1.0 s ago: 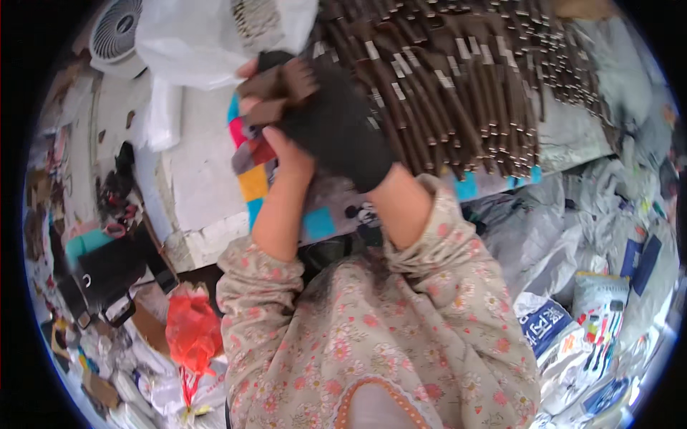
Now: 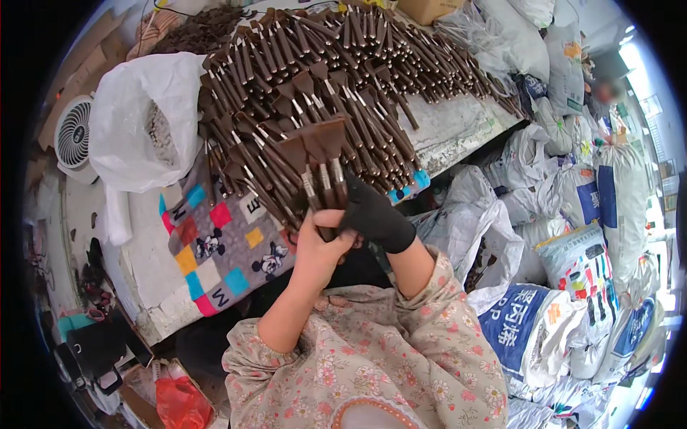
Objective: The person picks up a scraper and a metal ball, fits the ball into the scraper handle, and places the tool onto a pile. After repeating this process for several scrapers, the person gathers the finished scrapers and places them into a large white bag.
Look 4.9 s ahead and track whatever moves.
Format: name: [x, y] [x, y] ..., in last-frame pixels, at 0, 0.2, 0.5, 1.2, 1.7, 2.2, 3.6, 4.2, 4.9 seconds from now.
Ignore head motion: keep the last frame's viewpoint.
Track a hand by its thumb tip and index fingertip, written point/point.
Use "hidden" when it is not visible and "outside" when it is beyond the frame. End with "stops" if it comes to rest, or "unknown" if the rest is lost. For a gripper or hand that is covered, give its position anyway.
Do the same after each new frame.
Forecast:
bunch of brown scrapers: [324, 177] [381, 158] [451, 106] [419, 137] [424, 139] stops
brown scraper with metal band: hidden hidden hidden hidden hidden [188, 220] [208, 163] [251, 150] [298, 139]
left hand: [353, 228]/[341, 212] [382, 220]/[370, 196] [343, 237]/[345, 216] [338, 253]/[342, 240] [221, 195]/[218, 184] [212, 199]/[207, 191] [175, 188]/[183, 154] [213, 184]/[230, 177] [178, 267]/[169, 247]
right hand: [322, 213]/[321, 164] [370, 182]/[366, 154] [448, 122]/[452, 107] [414, 129]/[436, 119] [458, 143]/[463, 121] [460, 236]/[468, 227] [220, 157]/[203, 199] [218, 202]/[211, 179] [299, 185]/[305, 149]

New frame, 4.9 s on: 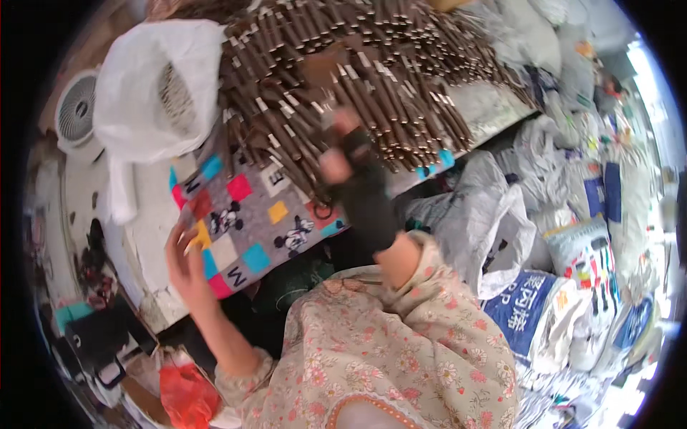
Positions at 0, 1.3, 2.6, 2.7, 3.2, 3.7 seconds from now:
roll of white plastic bags: [122, 190] [117, 160] [149, 334] [160, 356] stops
left hand: [189, 248]/[178, 226] [132, 178]/[111, 176] outside outside/[275, 421] [395, 426]/[394, 427] [382, 389]/[379, 392]
right hand: [333, 156]/[339, 119] [306, 183]/[292, 171] outside [337, 428]/outside [359, 407]/[354, 420] [342, 404]/[337, 411]

